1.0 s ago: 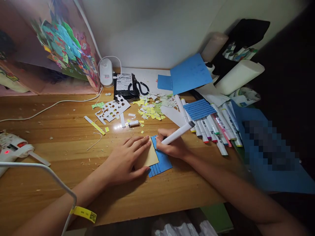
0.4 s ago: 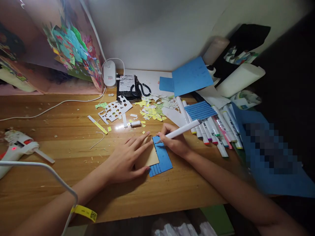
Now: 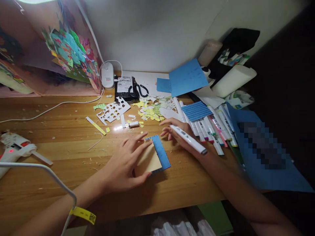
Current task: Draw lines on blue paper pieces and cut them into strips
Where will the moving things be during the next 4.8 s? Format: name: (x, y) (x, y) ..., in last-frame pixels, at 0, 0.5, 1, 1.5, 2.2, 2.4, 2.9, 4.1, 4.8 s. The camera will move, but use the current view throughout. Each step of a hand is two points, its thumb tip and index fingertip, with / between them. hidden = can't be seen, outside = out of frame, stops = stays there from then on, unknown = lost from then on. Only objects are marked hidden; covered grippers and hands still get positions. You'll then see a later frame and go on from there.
white marker: (188, 139) (168, 145) (168, 139) (166, 138) (166, 138) (166, 138) (186, 136) (181, 135) (180, 135)
tan square card: (150, 159) (151, 166) (149, 159) stops
small blue paper with black lines: (159, 155) (156, 153) (155, 146) stops
left hand: (149, 171)/(154, 144) (151, 179)/(156, 157) (151, 174)/(156, 151) stops
right hand: (162, 129)/(162, 126) (156, 145)/(161, 135) (155, 134)/(164, 129) (155, 133)/(163, 128) (155, 133)/(162, 128) (155, 133)/(162, 128) (162, 133)/(159, 132) (156, 137)/(165, 141) (156, 139)/(166, 143)

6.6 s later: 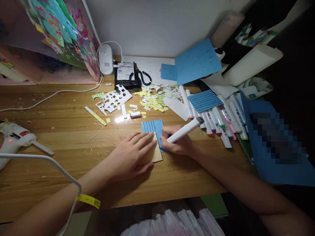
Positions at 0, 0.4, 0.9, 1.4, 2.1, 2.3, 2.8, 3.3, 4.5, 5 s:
white marker: (184, 132) (184, 132) (184, 135) (190, 124) (172, 129) (173, 128) (170, 131) (166, 132) stops
tan square card: (151, 149) (151, 148) (151, 148) (147, 141) (149, 139) (149, 139) (145, 138) stops
left hand: (152, 163)/(158, 142) (153, 164)/(159, 142) (153, 163)/(159, 143) (137, 151)/(153, 136) (139, 143)/(154, 131) (140, 143)/(155, 131) (137, 145)/(154, 133) (134, 151)/(155, 134) (149, 153)/(155, 134) (150, 154)/(156, 134)
right hand: (161, 139)/(170, 142) (162, 139)/(171, 142) (163, 143)/(171, 145) (168, 117)/(170, 112) (161, 128)/(165, 119) (160, 125)/(166, 117) (158, 128)/(163, 120) (157, 128)/(159, 122) stops

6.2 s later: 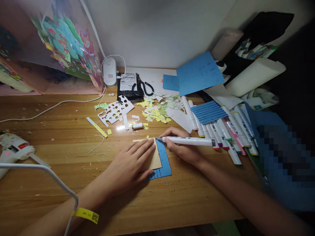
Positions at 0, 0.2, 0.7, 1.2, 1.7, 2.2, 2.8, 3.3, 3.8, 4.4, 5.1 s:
white marker: (189, 141) (189, 140) (191, 141) (190, 142) (190, 144) (190, 148) (191, 149) (192, 150) (192, 147) (185, 149) (175, 143)
tan square card: (149, 155) (149, 155) (149, 154) (149, 155) (149, 154) (149, 154) (149, 154) (149, 154) (149, 154) (149, 154) (150, 170)
right hand: (163, 140)/(162, 139) (163, 139)/(162, 139) (165, 141)/(163, 142) (166, 145)/(164, 149) (166, 151)/(165, 154) (168, 158)/(168, 163) (168, 161)/(168, 165) (169, 162)/(170, 166) (168, 155)/(167, 159) (167, 144)/(165, 136) (162, 150)/(166, 137)

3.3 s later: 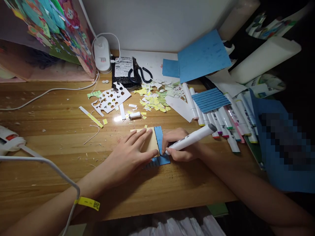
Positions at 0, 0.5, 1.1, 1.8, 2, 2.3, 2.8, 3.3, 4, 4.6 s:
white marker: (191, 138) (191, 136) (184, 138) (174, 132) (174, 132) (171, 132) (171, 130) (171, 129) (201, 135) (191, 131)
tan square card: (147, 144) (147, 143) (146, 144) (148, 159) (148, 159) (148, 157) (149, 153) stops
small blue paper with black lines: (158, 146) (158, 146) (158, 146) (156, 144) (156, 145) (156, 143) (155, 137) stops
left hand: (148, 159)/(158, 153) (148, 158)/(157, 152) (150, 157)/(158, 149) (148, 172)/(159, 161) (148, 172)/(159, 160) (148, 171)/(160, 158) (154, 167)/(160, 154) (150, 167)/(161, 155) stops
right hand: (167, 151)/(168, 155) (167, 144)/(165, 148) (165, 133)/(164, 125) (160, 140)/(164, 126) (160, 140)/(166, 124) (157, 133)/(165, 124) (159, 128)/(166, 120) (158, 128)/(165, 118) (163, 135)/(173, 138) (161, 138)/(172, 143)

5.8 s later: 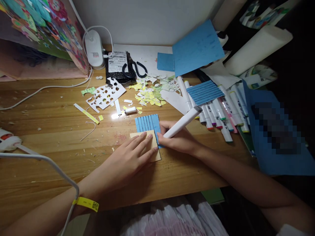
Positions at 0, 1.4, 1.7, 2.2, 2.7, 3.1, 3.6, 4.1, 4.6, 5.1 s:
white marker: (182, 123) (174, 121) (188, 111) (173, 126) (184, 120) (188, 122) (184, 120) stops
tan square card: (146, 147) (143, 130) (135, 126) (144, 137) stops
left hand: (147, 160)/(157, 149) (133, 139)/(152, 124) (127, 139)/(142, 117) (141, 146)/(154, 132) (149, 151)/(155, 132) stops
right hand: (158, 137)/(167, 138) (156, 117)/(156, 106) (161, 112)/(164, 102) (157, 121)/(156, 111) (166, 112)/(158, 107) (158, 117)/(162, 119) (157, 117)/(163, 122) stops

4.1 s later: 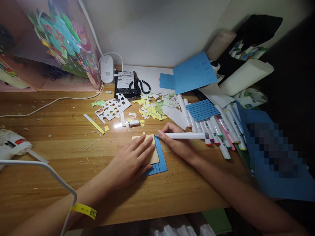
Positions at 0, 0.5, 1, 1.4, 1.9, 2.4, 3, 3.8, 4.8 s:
right hand: (159, 131)/(164, 137) (159, 132)/(164, 136) (159, 132)/(165, 138) (159, 133)/(165, 139) (159, 134)/(166, 140) (159, 136)/(167, 142) (160, 138)/(168, 144) (160, 141)/(169, 146) (163, 145)/(170, 150)

